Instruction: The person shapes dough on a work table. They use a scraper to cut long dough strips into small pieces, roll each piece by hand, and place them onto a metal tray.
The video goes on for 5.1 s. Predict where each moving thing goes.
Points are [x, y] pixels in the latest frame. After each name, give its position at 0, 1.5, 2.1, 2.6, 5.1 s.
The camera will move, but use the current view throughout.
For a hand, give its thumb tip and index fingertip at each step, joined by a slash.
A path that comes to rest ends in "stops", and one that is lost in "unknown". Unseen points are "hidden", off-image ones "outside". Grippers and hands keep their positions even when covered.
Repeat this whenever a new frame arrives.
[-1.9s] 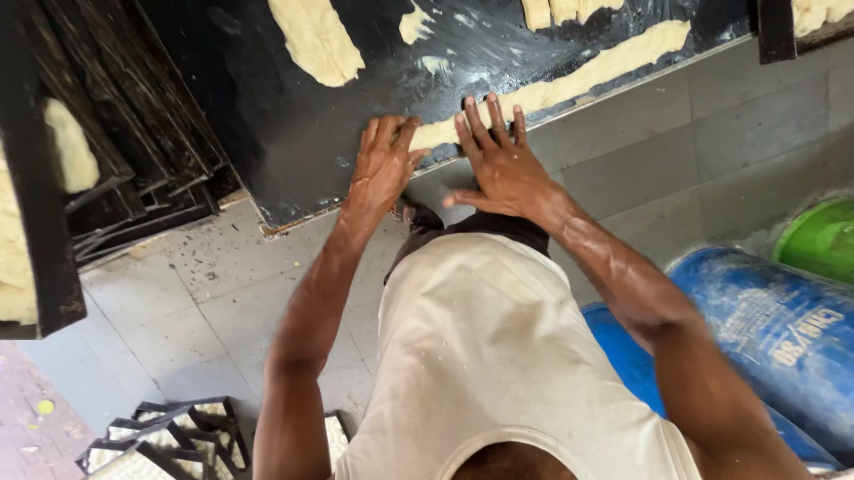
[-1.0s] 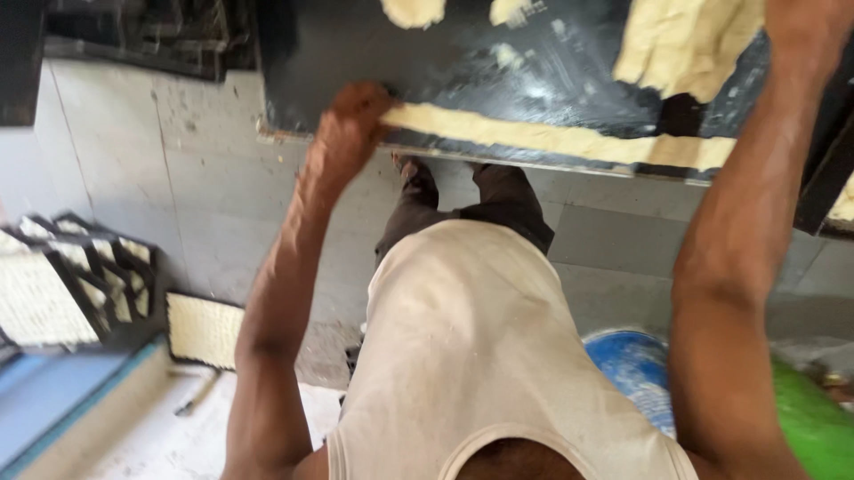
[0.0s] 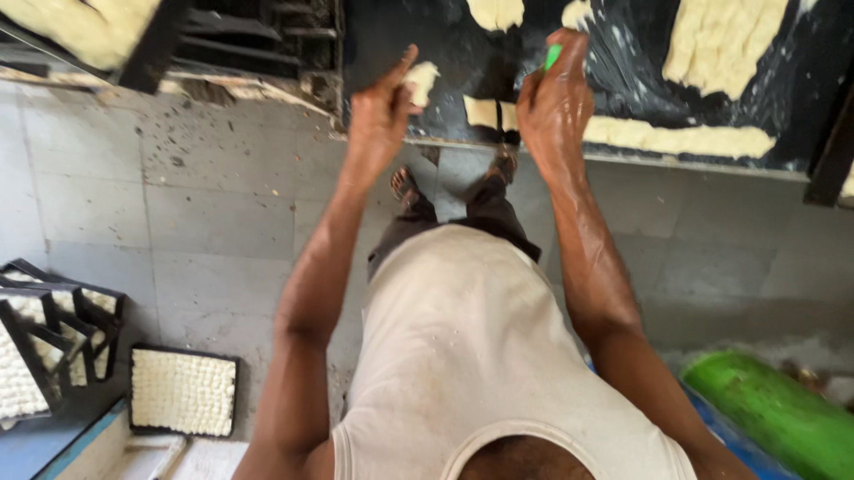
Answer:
green-handled dough scraper: [552, 57] [761, 84] [784, 72] [772, 24] [772, 24]
small dough piece: [420, 83] [596, 111] [628, 93] [611, 107] hidden
small dough piece: hidden hidden [773, 121] [738, 159] hidden
left hand: [410, 96]/[414, 68] [596, 103]/[601, 102] [631, 101]/[630, 83] [617, 107]/[619, 88] [705, 92]/[720, 70]
right hand: [534, 80]/[547, 45] [765, 88]/[806, 58] [817, 27]/[839, 20] [746, 165]/[747, 141] unknown

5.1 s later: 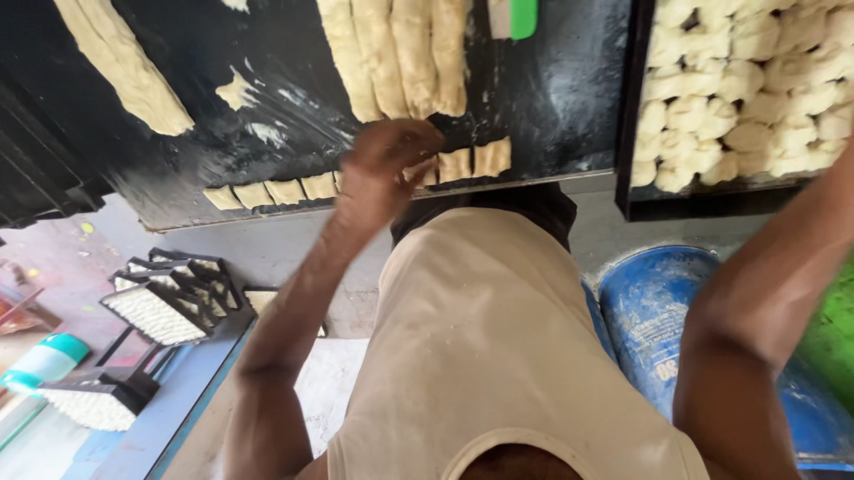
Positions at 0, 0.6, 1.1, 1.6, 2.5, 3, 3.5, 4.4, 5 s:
small dough piece: [422, 172] [422, 172] [422, 172] [422, 172] [422, 172] [422, 172] [390, 149] [258, 205] [367, 188]
small dough piece: [454, 165] [391, 147] [345, 134] [344, 174] hidden hidden hidden hidden hidden
left hand: [435, 160]/[433, 138] [224, 100]/[237, 105] [319, 147]/[317, 127] [331, 188]/[341, 161] [560, 87]/[609, 59] [348, 72]/[345, 32] [370, 178]/[375, 156] [238, 234]/[224, 196] [352, 212]/[349, 182]

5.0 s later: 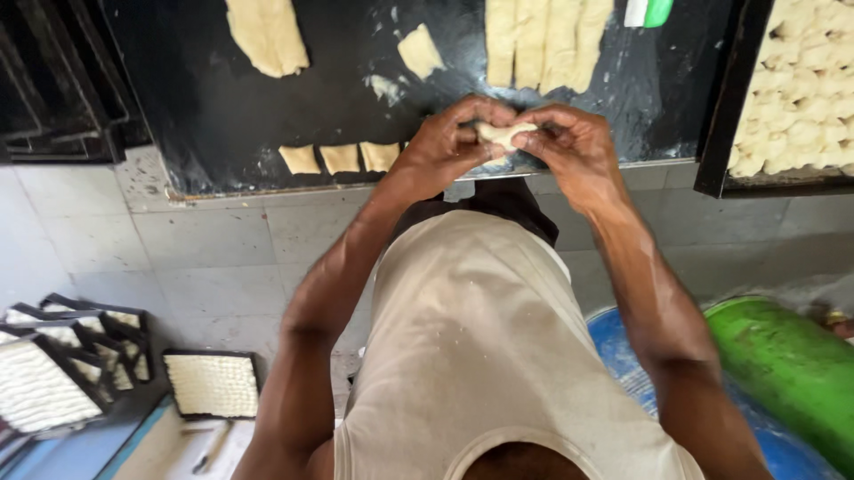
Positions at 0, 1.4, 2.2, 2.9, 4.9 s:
small dough piece: [403, 157] [403, 157] hidden hidden [386, 154]
small dough piece: [478, 153] [478, 153] [447, 67] [490, 157] hidden
left hand: [494, 151]/[507, 114] [437, 147]/[432, 112] [442, 77]/[441, 57] [488, 162]/[506, 143] [410, 152]/[423, 135]

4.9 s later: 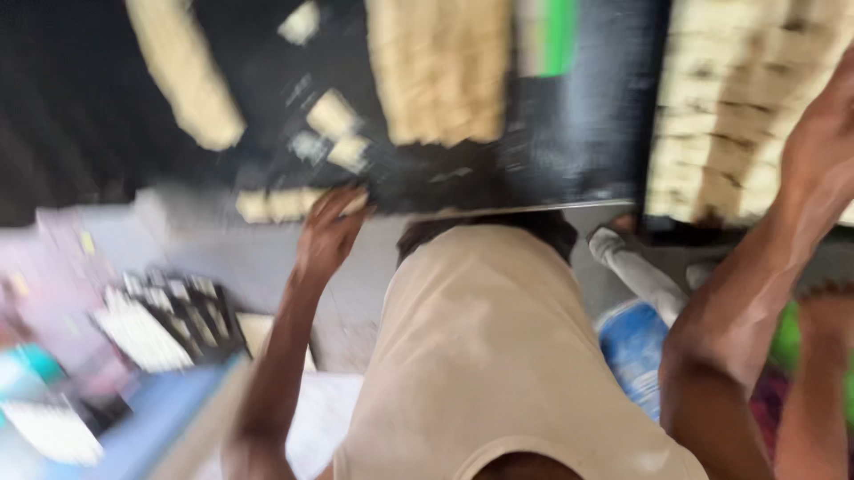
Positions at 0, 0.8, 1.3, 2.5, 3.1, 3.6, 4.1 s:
small dough piece: [310, 201] [310, 201] [310, 201] [310, 201] [320, 206] [268, 155] [383, 182]
small dough piece: [350, 201] [281, 151] [334, 254] hidden hidden hidden hidden
small dough piece: [331, 115] [331, 115] [331, 115] [331, 115] [331, 115] [324, 120] [359, 144]
left hand: [359, 212]/[370, 199] [281, 161]/[281, 148] [344, 257]/[345, 220] [621, 168]/[654, 136] [329, 223]/[318, 194] [238, 193]/[230, 160] [354, 198]/[356, 175]
right hand: [769, 36]/[761, 44] [309, 201]/[296, 191] [343, 253]/[335, 241] outside unknown

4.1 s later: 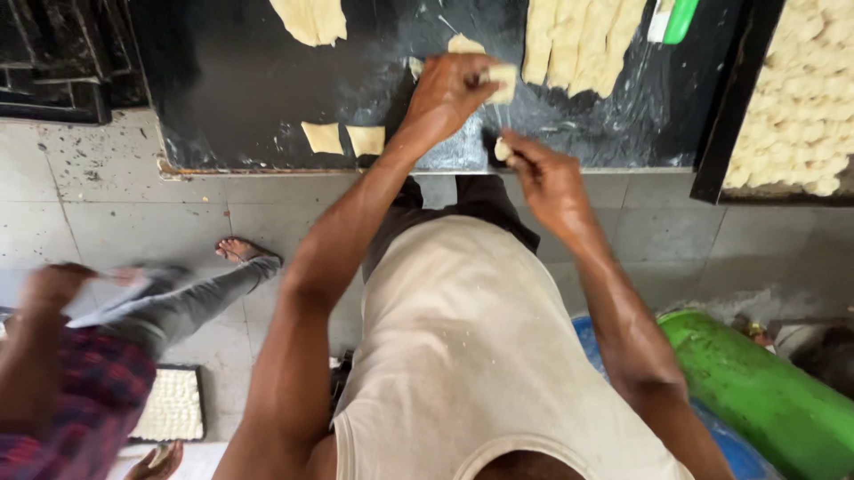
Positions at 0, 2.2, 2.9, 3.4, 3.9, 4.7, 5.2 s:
small dough piece: [366, 140] hidden [349, 70] [436, 98] [478, 122] [592, 114] hidden
small dough piece: [464, 45] [464, 45] outside hidden hidden hidden hidden
left hand: [496, 81]/[500, 55] [528, 25]/outside [353, 73]/[344, 33] [419, 110]/[425, 76] [484, 114]/[503, 95] [626, 107]/[629, 91] [777, 41]/[816, 21]

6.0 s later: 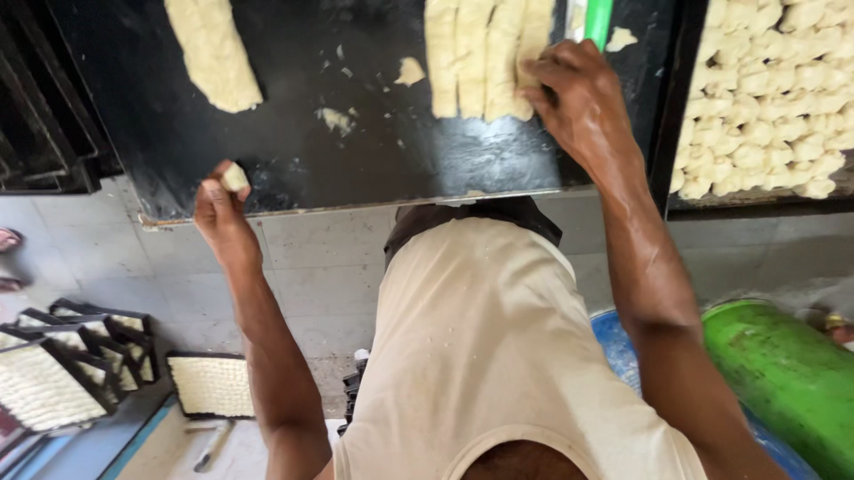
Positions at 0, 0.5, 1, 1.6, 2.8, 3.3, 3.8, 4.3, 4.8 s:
long dough strip: [534, 33] [534, 33] [534, 33] [534, 33] [534, 33] [517, 90] [500, 145] [429, 227] [446, 210]
small dough piece: [233, 177] [336, 164] [395, 174] [499, 200] hidden hidden hidden hidden hidden
left hand: [223, 183]/[225, 168] [321, 186]/[318, 153] [372, 206]/[378, 167] [499, 218]/[512, 199] [429, 118]/[430, 105] [291, 262]/[294, 247] [430, 183]/[408, 123] [376, 258]/[347, 211] [475, 231]/[472, 194]
right hand: [522, 98]/[525, 73] [423, 82]/[415, 69] [393, 199]/[399, 172] [514, 215]/[519, 194] [853, 90]/outside unknown

